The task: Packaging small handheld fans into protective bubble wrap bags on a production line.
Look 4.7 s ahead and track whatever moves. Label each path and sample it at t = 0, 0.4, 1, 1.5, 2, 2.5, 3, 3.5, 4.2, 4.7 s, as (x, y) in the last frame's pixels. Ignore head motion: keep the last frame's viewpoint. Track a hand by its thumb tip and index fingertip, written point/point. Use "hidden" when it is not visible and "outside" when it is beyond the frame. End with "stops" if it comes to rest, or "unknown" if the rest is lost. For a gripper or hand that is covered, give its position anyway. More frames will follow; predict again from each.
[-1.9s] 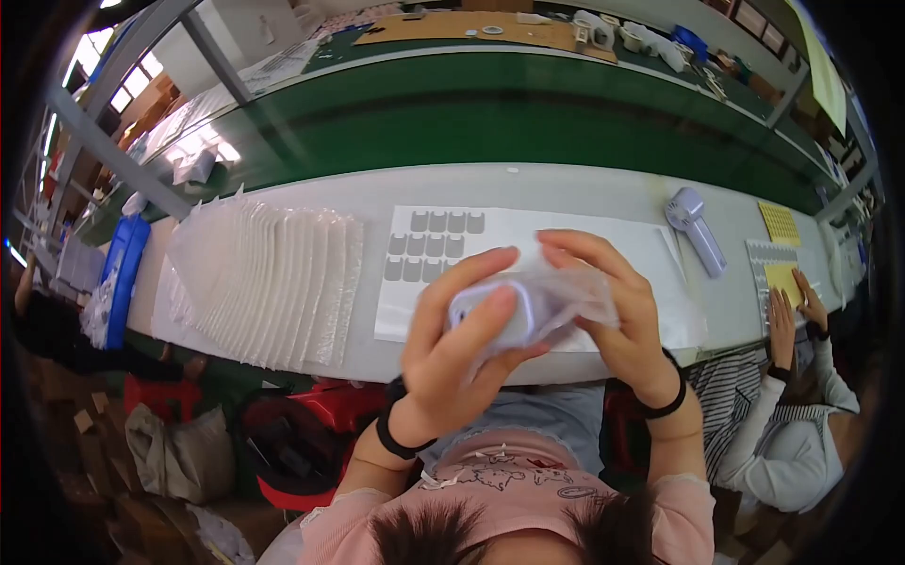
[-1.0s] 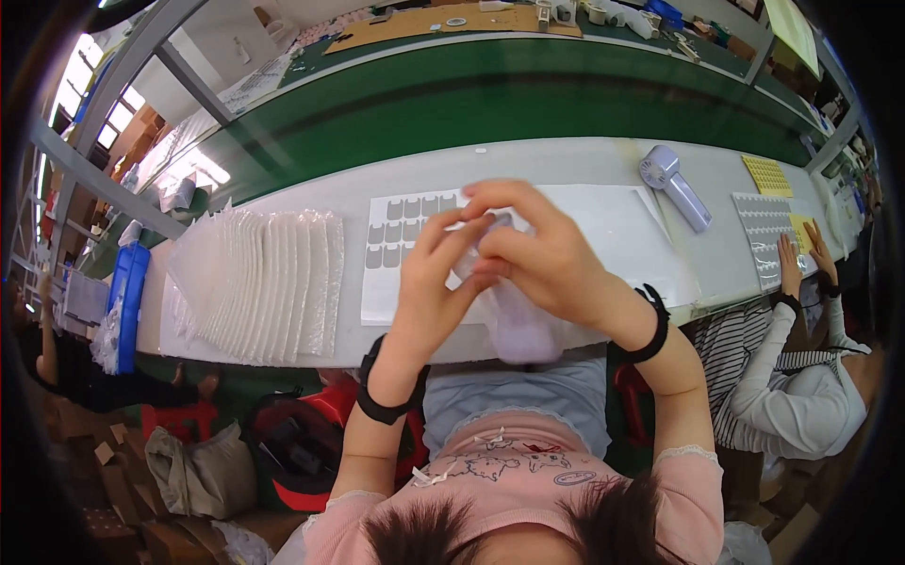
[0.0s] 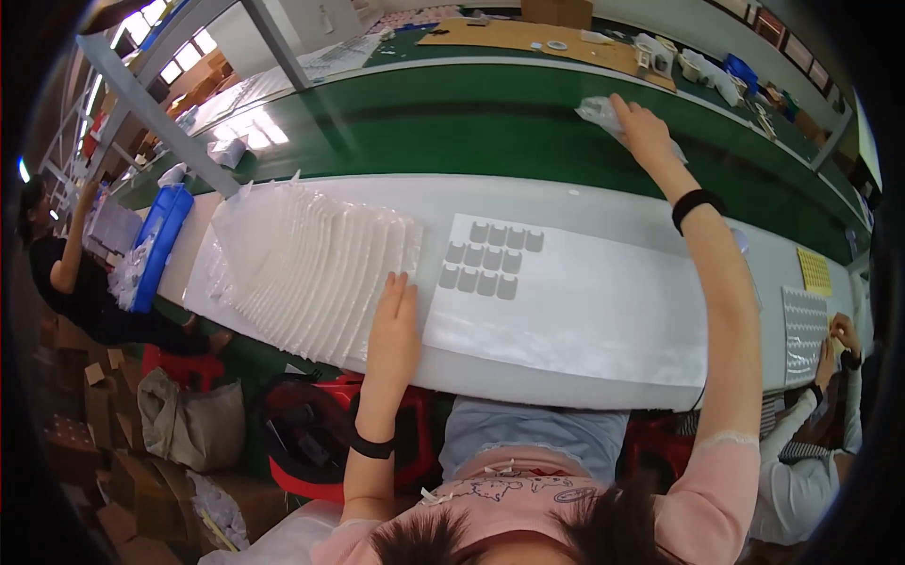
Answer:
lavender fan in bubble wrap bag: (629, 129) (603, 134) (628, 167) stops
lavender handheld fan: (738, 240) (738, 240) (738, 240) (738, 240) (733, 267) (662, 349) (629, 339) (648, 369) (624, 369) (683, 346)
clear bubble wrap bag: (389, 282) (389, 286) (518, 261) (531, 314) (501, 323) (543, 311) (543, 326) (529, 337) (509, 351) (517, 353)
left hand: (407, 314)/(409, 289) (403, 314)/(401, 292) (514, 323)/(519, 315) (523, 364)/(537, 341) (558, 369)/(554, 331) (559, 358)/(561, 355) (572, 362)/(567, 358) (573, 347)/(569, 350) (571, 342)/(573, 335) (575, 367)/(578, 348)
right hand: (623, 133)/(612, 98) (574, 139)/(578, 111) (633, 306)/(615, 293) (681, 333)/(688, 303) (736, 301)/(746, 274) (627, 377)/(624, 334) (598, 363)/(617, 332) (631, 404)/(647, 362) (631, 393)/(625, 352) (656, 368)/(649, 336)

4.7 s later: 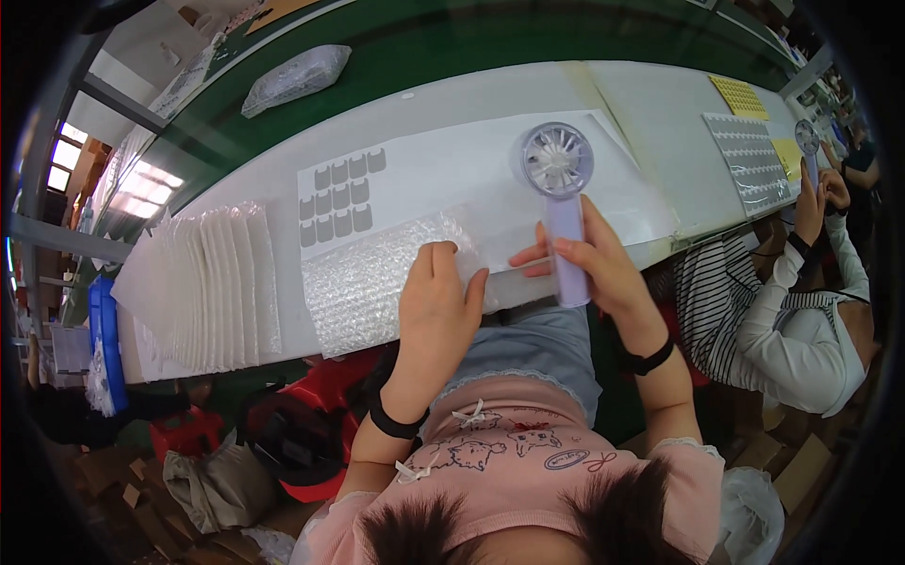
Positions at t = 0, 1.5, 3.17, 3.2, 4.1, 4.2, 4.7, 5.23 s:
lavender handheld fan: (563, 205) (484, 261) (448, 258) (464, 249) (505, 257) (502, 259) (440, 353) (494, 148)
clear bubble wrap bag: (385, 282) (363, 255) (371, 267) (375, 265) (488, 352) (485, 356) (431, 395) (492, 124)
left hand: (466, 272)/(459, 251) (425, 248)/(421, 249) (475, 265)/(405, 200) (481, 270)/(411, 199) (509, 360)/(490, 344) (514, 363)/(495, 349) (499, 338)/(472, 325) (331, 283)/(303, 260)
right hand: (555, 242)/(539, 208) (505, 318)/(501, 258) (459, 285)/(466, 178) (461, 284)/(466, 177) (515, 269)/(563, 140) (518, 269)/(562, 139) (526, 350)/(499, 231) (539, 85)/(528, 54)

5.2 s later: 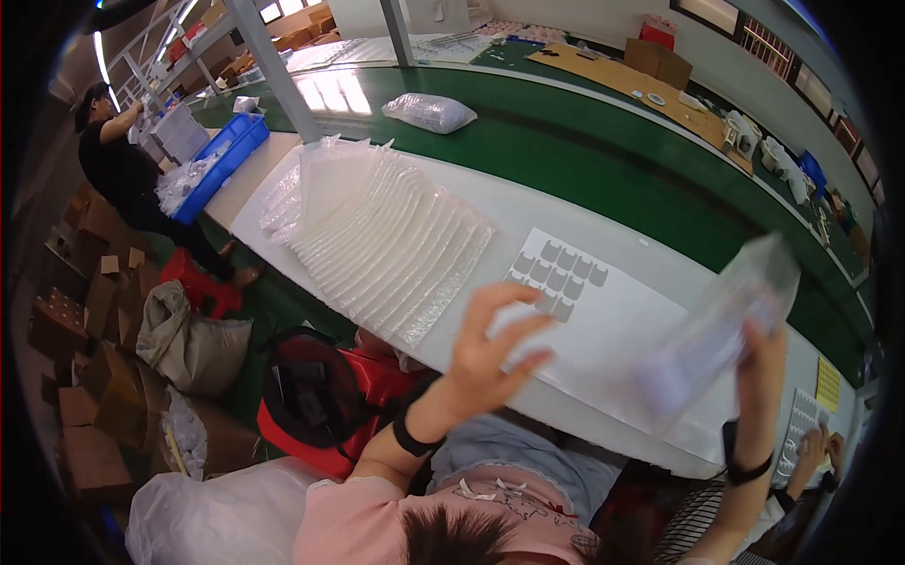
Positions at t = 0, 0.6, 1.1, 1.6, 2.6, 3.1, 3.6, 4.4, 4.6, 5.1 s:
lavender handheld fan: (703, 350) (656, 173) (676, 194) stops
clear bubble wrap bag: (714, 336) (656, 173) (676, 194) stops
lavender handheld fan: (819, 460) (819, 460) (819, 460) (784, 379) (728, 429) (746, 459) (730, 463) (742, 446) (741, 442) (728, 421)
clear bubble wrap bag: hidden (417, 287) (447, 278) (601, 357) (587, 329) (547, 325) (569, 317) (556, 324) (546, 317) (537, 309)
left hand: (548, 355)/(549, 325) (458, 343)/(463, 317) (434, 325)/(446, 299) (563, 388)/(591, 377) (597, 382)/(591, 381) (566, 379)/(568, 368) (584, 374)/(582, 369) (576, 382)/(573, 376) (559, 381)/(559, 371) (548, 367)/(546, 358)
right hand: (741, 322)/(743, 288) (678, 154)/(678, 152) (698, 289)/(697, 250) (751, 400)/(773, 382) (681, 436)/(742, 393) (624, 414)/(654, 380) (647, 394)/(668, 368) (649, 409)/(671, 386) (649, 410)/(672, 387) (638, 405)/(661, 386)

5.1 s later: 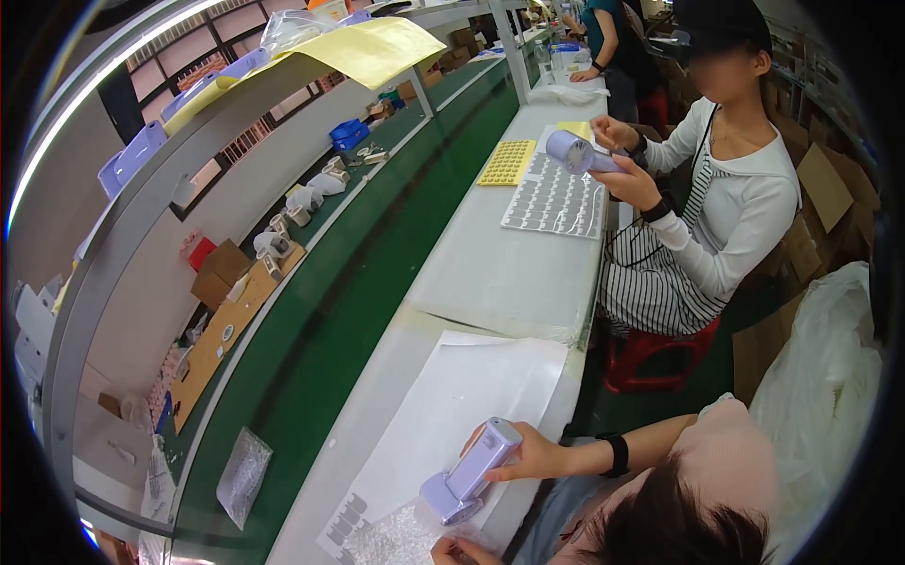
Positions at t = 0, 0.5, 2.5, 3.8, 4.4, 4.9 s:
lavender handheld fan: (470, 473) (455, 470) (438, 467) (438, 467) (464, 466) (478, 476)
left hand: (452, 538)/(444, 536) (479, 478)/(470, 478) (503, 443)/(486, 420) (495, 493)/(469, 452) (451, 530)/(445, 528) (450, 533)/(445, 534)
right hand: (485, 477)/(470, 446) (489, 483)/(472, 454) (501, 487)/(477, 449) (502, 485)/(477, 450) (487, 481)/(466, 416) (504, 478)/(474, 445)

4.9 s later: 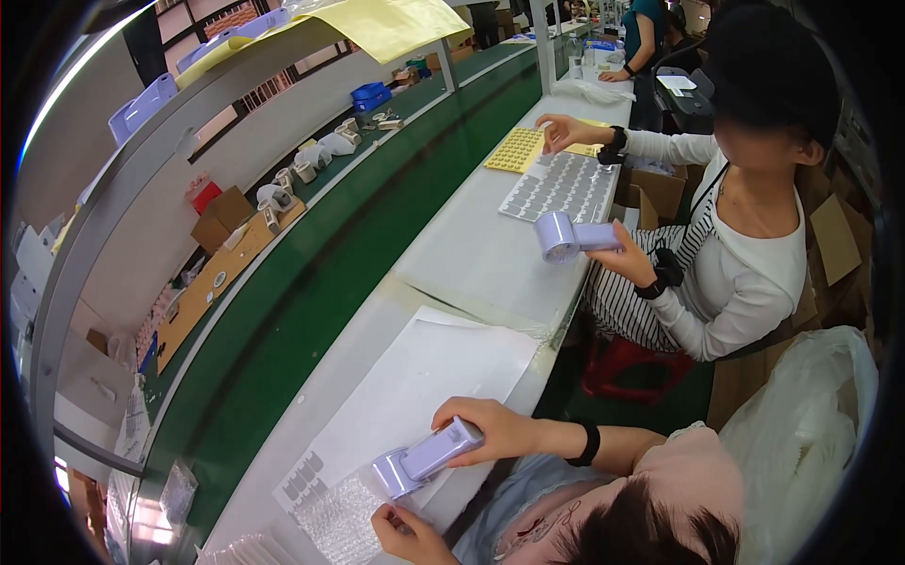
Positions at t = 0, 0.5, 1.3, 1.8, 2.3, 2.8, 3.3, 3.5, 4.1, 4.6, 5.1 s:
lavender handheld fan: (426, 458) (421, 456) (436, 475) (439, 458) (434, 470) (423, 476) (405, 438) (434, 423) (443, 394) stops
clear bubble wrap bag: (344, 516) (339, 518) (351, 509) (352, 506) (353, 511) (351, 523) (340, 507) (343, 502) (351, 500) (355, 495) (351, 491)
left hand: (397, 507)/(393, 507) (389, 517)/(383, 512) (405, 506)/(400, 505) (417, 498)/(402, 494) (393, 495)/(391, 495) (397, 499)/(389, 498) (402, 505)/(367, 487) (392, 505)/(360, 488) (394, 520)/(381, 509) (415, 512)/(394, 507) (404, 522)/(397, 519)
right hand: (455, 463)/(433, 425) (453, 455)/(419, 429) (430, 503)/(420, 468) (438, 483)/(426, 447) (467, 486)/(440, 448) (453, 487)/(437, 455) (438, 456)/(433, 429) (457, 437)/(446, 405) (449, 494)/(423, 494) (463, 534)/(446, 532) (458, 402)/(440, 381)

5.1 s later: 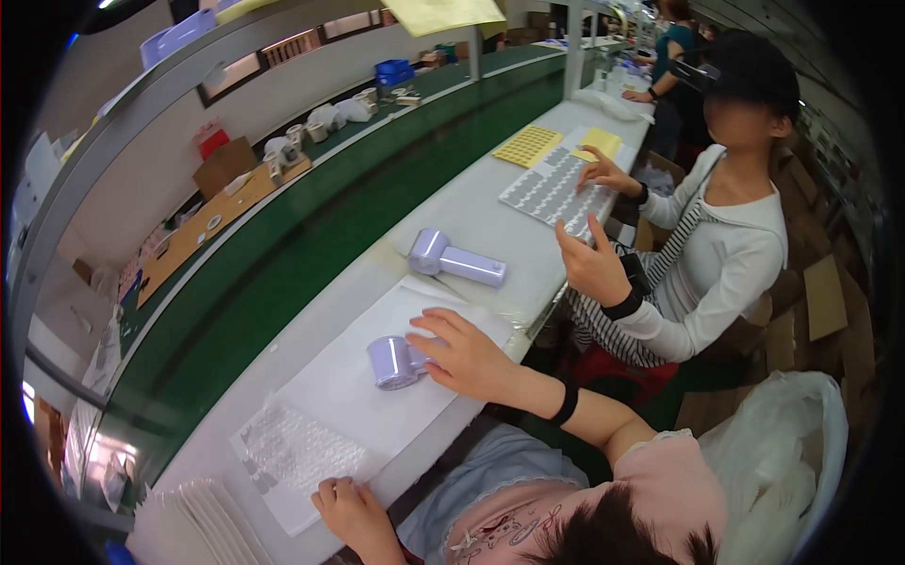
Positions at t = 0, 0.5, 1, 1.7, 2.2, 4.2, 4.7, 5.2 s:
lavender handheld fan: (417, 357) (414, 361) (420, 360) (418, 405) (394, 432) (410, 456) (429, 489) (409, 458)
clear bubble wrap bag: (307, 449) (311, 461) (313, 459) (314, 462) (304, 476) (432, 511) (425, 522) (423, 492)
left hand: (354, 488)/(348, 485) (357, 474)/(354, 477) (336, 466)/(330, 467) (350, 461)/(345, 460) (360, 459)/(351, 458) (431, 508)/(417, 509) (440, 536)/(393, 475) (468, 503)/(357, 453)
right hand: (426, 375)/(411, 350) (414, 410)/(392, 380) (416, 470)/(390, 471) (448, 420)/(423, 380) (428, 437)/(395, 408) (415, 480)/(387, 436) (459, 529)/(396, 419) (447, 516)/(369, 431)

